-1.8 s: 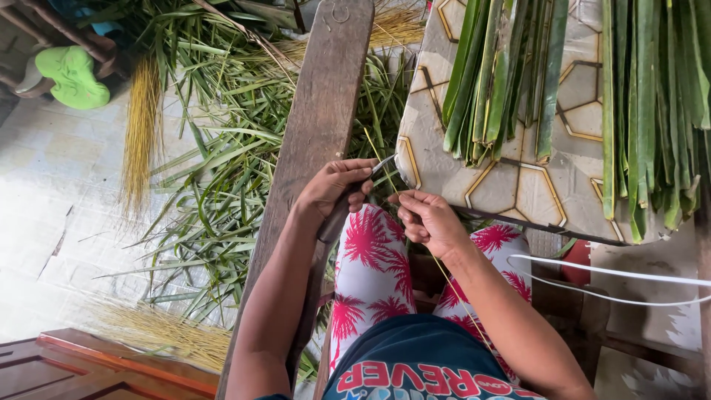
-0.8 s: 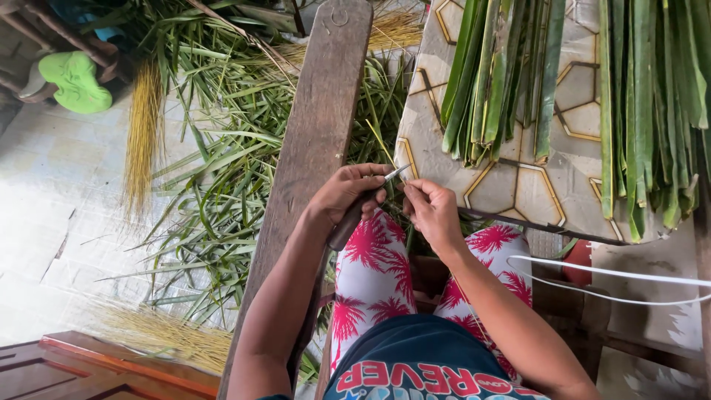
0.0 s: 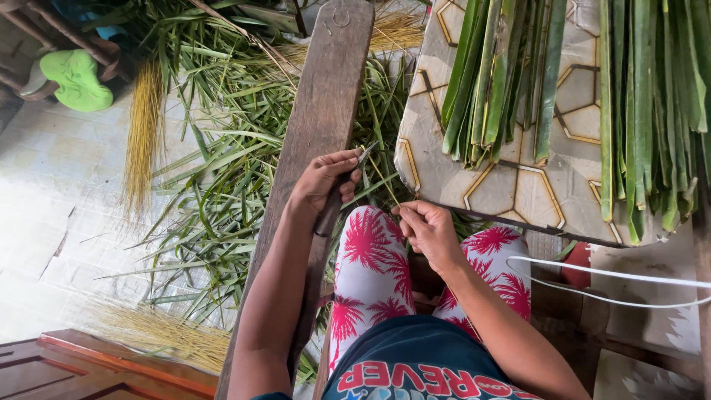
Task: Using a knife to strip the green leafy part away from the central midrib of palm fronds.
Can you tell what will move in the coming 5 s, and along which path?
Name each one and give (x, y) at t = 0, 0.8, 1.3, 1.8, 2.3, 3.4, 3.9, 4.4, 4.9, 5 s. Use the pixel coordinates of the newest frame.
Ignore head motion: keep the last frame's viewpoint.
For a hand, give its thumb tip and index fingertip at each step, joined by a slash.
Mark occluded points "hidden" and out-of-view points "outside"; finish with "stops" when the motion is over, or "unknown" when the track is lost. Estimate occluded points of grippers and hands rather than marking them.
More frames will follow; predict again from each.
small knife with dark handle: (339, 192) (326, 186) (360, 206) (340, 196) (347, 207) hidden (81, 220) (117, 322) (138, 380) (142, 381)
thin yellow palm midrib: (413, 228) (415, 227) (427, 239) (421, 248) (392, 215) (369, 206) (303, 189) hidden hidden hidden
left hand: (356, 161)/(363, 151) (335, 153)/(340, 144) (380, 183)/(388, 176) (358, 166)/(363, 159) (361, 181)/(359, 156) (361, 206)/(369, 195) (179, 162)/(171, 154) unknown
right hand: (402, 210)/(393, 210) (408, 216)/(399, 217) (407, 197)/(397, 198) (407, 221)/(397, 222) (401, 226)/(392, 224) (378, 218)/(371, 216) (384, 237)/(376, 240) (416, 241)/(412, 243) (419, 253)/(415, 254) (419, 254)/(415, 254)

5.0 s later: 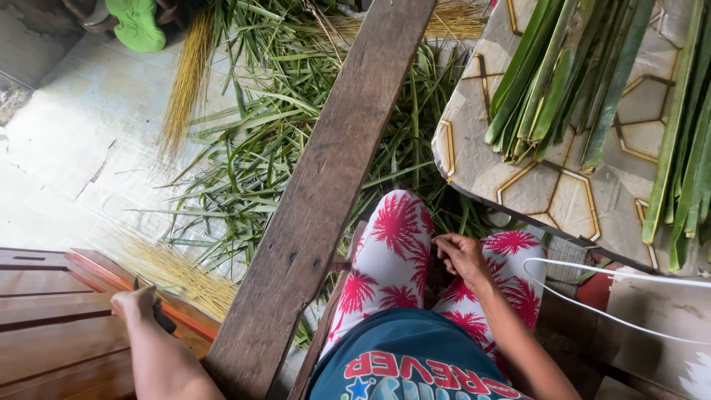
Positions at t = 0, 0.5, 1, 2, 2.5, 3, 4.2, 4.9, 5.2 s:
small knife with dark handle: (152, 307) (173, 224) (391, 162) (413, 175) (422, 179) (449, 190) (456, 127) (401, 189) (402, 186)
long palm leaflet with midrib: (668, 131) (668, 131) (668, 131) (678, 140) (672, 133) (696, 135) (475, 73) (384, 78) (378, 72)
left hand: (155, 285)/(151, 296) (180, 195)/(182, 202) (408, 131)/(420, 138) (432, 148)/(444, 154) (445, 155)/(455, 163) (482, 171)/(490, 180) (491, 114)/(485, 120) (429, 172)/(423, 173) (430, 157)/(425, 163)
right hand: (436, 242)/(432, 241) (438, 259)/(430, 259) (552, 346)/(536, 340) (637, 242)/(655, 243) (634, 223)/(647, 231) (663, 232)/(661, 239) (647, 335)/(629, 326) (437, 227)/(446, 195) (439, 211)/(439, 205)

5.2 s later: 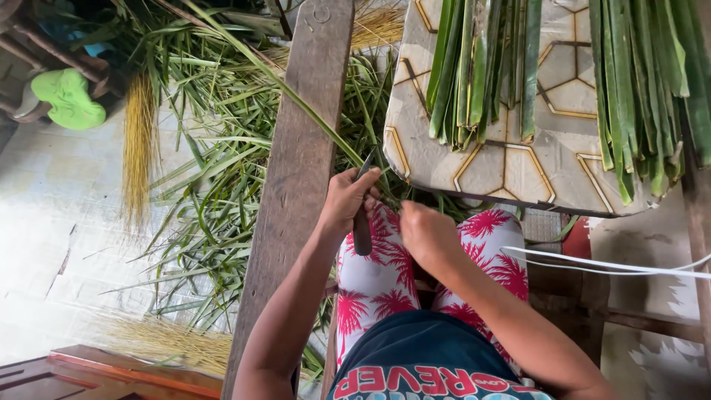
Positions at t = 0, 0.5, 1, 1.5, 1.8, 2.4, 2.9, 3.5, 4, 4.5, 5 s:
small knife with dark handle: (361, 206) (363, 210) (364, 213) (364, 213) (363, 213) (363, 214) (350, 212) (341, 203) (340, 197) (342, 191) (345, 191)
long palm leaflet with midrib: (306, 108) (351, 89) (355, 90) (354, 89) (352, 90) (330, 104) (332, 114) (329, 130) (339, 142) (360, 158) (375, 170)
left hand: (379, 171)/(377, 178) (376, 178)/(385, 159) (379, 182)/(387, 164) (379, 183)/(387, 166) (377, 184)/(386, 167) (377, 181)/(380, 172) (362, 175)/(365, 168) (346, 165)/(348, 159) (346, 160)/(347, 152) (347, 156)/(348, 148) (351, 156)/(354, 149)
right hand: (403, 220)/(402, 213) (400, 166)/(395, 177) (402, 164)/(396, 171) (400, 165)/(396, 172) (400, 167)/(398, 175) (390, 190)/(394, 193) (394, 207)/(395, 208) (412, 242)/(413, 238) (438, 273)/(437, 260) (464, 297)/(465, 288) (500, 331)/(501, 320)

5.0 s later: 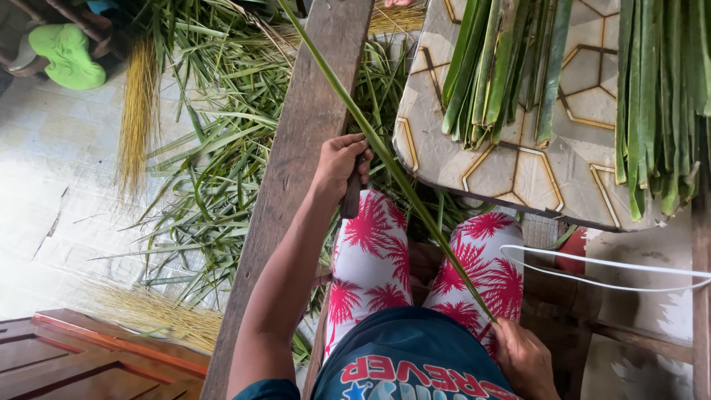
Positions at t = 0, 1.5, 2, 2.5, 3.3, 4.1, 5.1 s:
small knife with dark handle: (354, 178) (353, 165) (339, 136) (373, 204) (370, 223) (369, 212) (370, 207)
long palm leaflet with midrib: (387, 159) hidden hidden (481, 293) (411, 211) (395, 208) (400, 190)
left hand: (365, 142)/(368, 135) (358, 128)/(361, 124) (335, 105)/(337, 99) (399, 174)/(398, 187) (404, 204)/(403, 211) (388, 193)/(388, 189) (385, 189)/(383, 194)

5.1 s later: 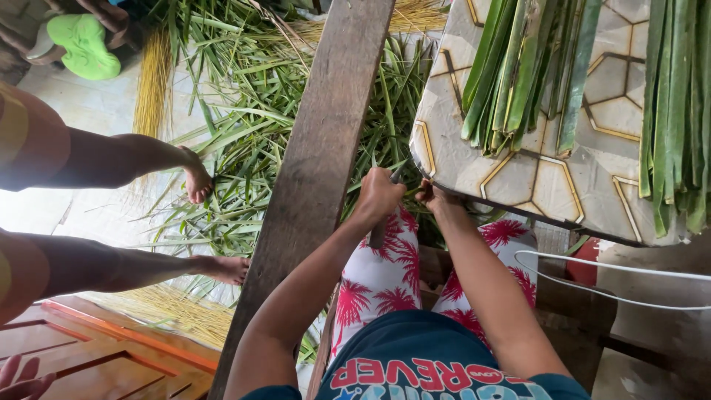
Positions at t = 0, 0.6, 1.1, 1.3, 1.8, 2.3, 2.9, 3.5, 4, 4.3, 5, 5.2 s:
small knife with dark handle: (383, 208) (381, 195) (385, 207) (385, 205) (383, 196) (384, 191) (399, 205) (393, 203) (374, 193) (361, 183) (313, 162) (300, 159)
long palm leaflet with midrib: (413, 191) (411, 167) (420, 206) (426, 215) (429, 227) (433, 216) (431, 184) (418, 153) (417, 167) (409, 178) (389, 192) (386, 199)
left hand: (400, 190)/(398, 195) (384, 160)/(377, 153) (396, 175)/(398, 174) (395, 169)/(405, 164) (390, 161)/(387, 165) (393, 156)/(399, 150) (419, 178)/(428, 170) (415, 172)/(422, 162) (393, 156)/(397, 148) (378, 146)/(382, 138) (317, 123)/(321, 110) (301, 120)/(304, 108)
right hand: (430, 174)/(427, 176) (422, 199)/(418, 199) (450, 265)/(443, 259) (465, 289)/(456, 285) (493, 316)/(483, 316) (508, 322)/(501, 322) (435, 188)/(431, 186) (429, 171)/(429, 174) (423, 186)/(420, 189) (423, 197)/(418, 200) (434, 238)/(429, 237) (441, 247)/(437, 246)

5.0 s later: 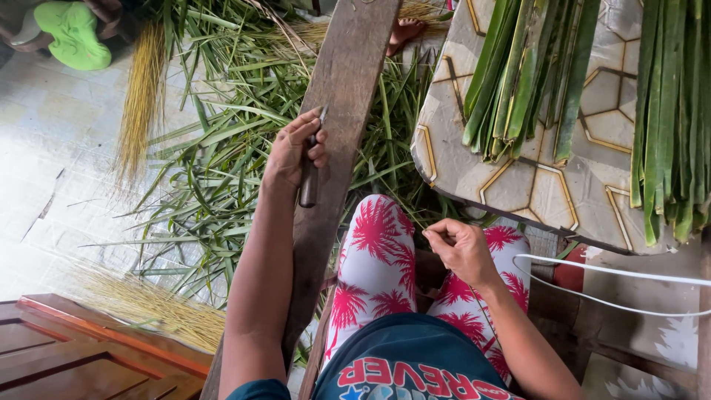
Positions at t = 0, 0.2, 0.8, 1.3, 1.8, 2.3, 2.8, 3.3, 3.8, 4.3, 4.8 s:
small knife with dark handle: (312, 159) (299, 156) (341, 189) (371, 196) (384, 201) (381, 201) (361, 187) (336, 172) (318, 165) (301, 160) (286, 157)
long palm leaflet with midrib: (387, 191) (383, 198) (411, 189) (420, 165) (415, 159) (413, 160) (409, 167) (393, 173) (390, 188) (390, 204) (391, 203)
left hand: (318, 120)/(322, 108) (301, 117)/(305, 106) (365, 148)/(373, 139) (393, 164)/(401, 152) (408, 174)/(418, 161) (407, 171)/(415, 162) (386, 155)/(390, 148) (353, 135)/(357, 127) (331, 128)/(336, 119) (311, 122)/(315, 113) (290, 120)/(294, 109)
right hand: (430, 238)/(425, 237) (436, 247)/(432, 245) (432, 206)/(430, 211) (432, 169)/(431, 171) (426, 172)/(425, 172) (423, 173)/(421, 174) (417, 184)/(416, 186) (418, 207)/(416, 211) (431, 228)/(428, 231) (444, 247)/(442, 250) (457, 257)/(454, 259)

